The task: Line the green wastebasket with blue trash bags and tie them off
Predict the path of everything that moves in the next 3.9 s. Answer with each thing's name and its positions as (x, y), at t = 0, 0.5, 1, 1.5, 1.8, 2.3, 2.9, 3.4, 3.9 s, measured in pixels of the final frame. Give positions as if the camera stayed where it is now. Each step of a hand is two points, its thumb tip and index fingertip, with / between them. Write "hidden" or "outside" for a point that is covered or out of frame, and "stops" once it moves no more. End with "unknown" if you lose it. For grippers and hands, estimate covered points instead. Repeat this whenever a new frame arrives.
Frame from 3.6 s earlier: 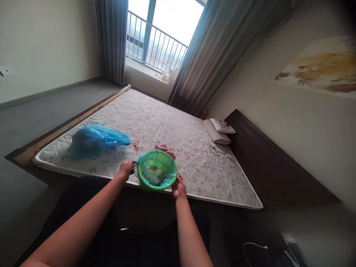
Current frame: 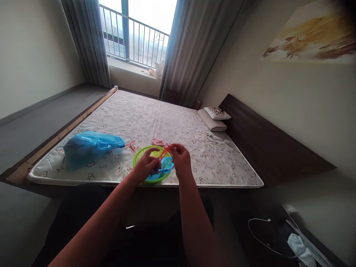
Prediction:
blue drawstring trash bag: (160, 170) (155, 168) (148, 167) (158, 173) (163, 174) (157, 174) (155, 178) stops
left hand: (161, 158)/(159, 153) (151, 154)/(149, 151) (173, 175)/(169, 176) (165, 165)/(166, 170) (166, 162)/(166, 164) (158, 158)/(160, 157) (160, 165)/(158, 173) (153, 162)/(160, 160) (152, 161)/(155, 158)
right hand: (169, 146)/(169, 147) (190, 146)/(195, 143) (173, 146)/(172, 147) (170, 159)/(167, 154) (171, 158)/(169, 160) (166, 168)/(166, 168) (160, 169)/(157, 165) (155, 167)/(155, 160) (156, 165)/(156, 157)

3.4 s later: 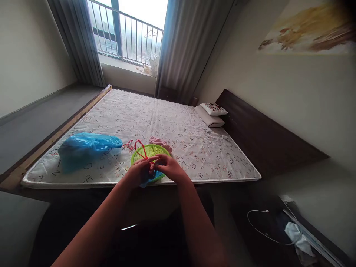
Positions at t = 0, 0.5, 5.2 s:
green plastic wastebasket: (150, 158) (150, 158) (148, 169)
blue drawstring trash bag: (155, 176) (153, 175) (103, 154)
left hand: (151, 161)/(158, 159) (150, 160)/(154, 157) (132, 164)/(128, 160)
right hand: (153, 166)/(152, 159) (154, 164)/(154, 156) (166, 165)/(169, 159)

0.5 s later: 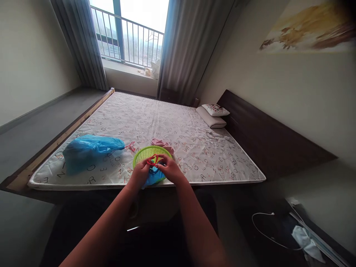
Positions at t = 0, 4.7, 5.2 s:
green plastic wastebasket: (152, 160) (153, 171) (148, 168)
blue drawstring trash bag: (154, 177) (105, 155) (105, 155)
left hand: (152, 161)/(155, 158) (134, 165)/(130, 161) unknown
right hand: (156, 165)/(155, 157) (168, 166)/(170, 160) (168, 165)/(162, 166)

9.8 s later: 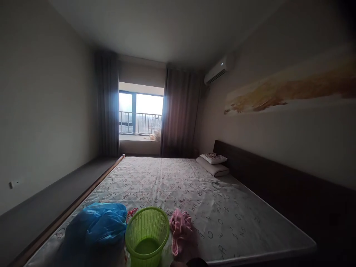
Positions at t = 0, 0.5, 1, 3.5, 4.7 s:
blue drawstring trash bag: (107, 225) (107, 225) (107, 225) (138, 264) (136, 264)

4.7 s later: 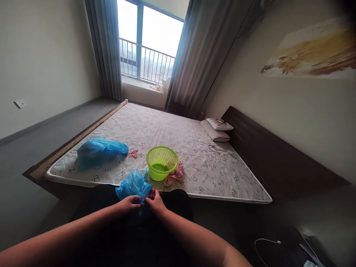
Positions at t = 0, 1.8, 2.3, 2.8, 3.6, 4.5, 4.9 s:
blue drawstring trash bag: (134, 187) (133, 215) (140, 204) (142, 204) (143, 205) (141, 208) (140, 210)
right hand: (145, 200)/(149, 195) (165, 247)/(162, 247) (150, 186)/(149, 190) (146, 187)/(147, 187) (154, 187)/(157, 184) (148, 187)/(149, 189) (148, 187)/(147, 189)

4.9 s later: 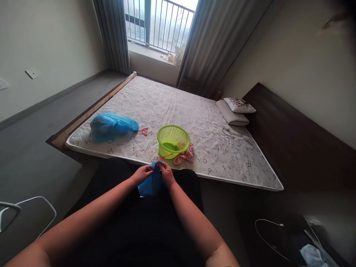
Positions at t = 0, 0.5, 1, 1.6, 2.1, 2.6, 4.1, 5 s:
blue drawstring trash bag: (151, 182) (151, 182) (152, 182) (151, 181) (152, 182) (152, 181) (152, 177) (149, 170)
left hand: (156, 172)/(155, 170) (156, 170)/(156, 168) (157, 168)/(157, 169) (156, 166)/(156, 166) (158, 169)/(159, 169) (156, 164)/(154, 169) (151, 160)/(150, 162) (155, 149)/(155, 152)
right hand: (159, 163)/(157, 165) (159, 164)/(158, 164) (159, 164)/(158, 165) (155, 167)/(157, 165) (154, 169)/(157, 169) (158, 166)/(161, 166) (161, 164)/(162, 165) (157, 150)/(159, 149)

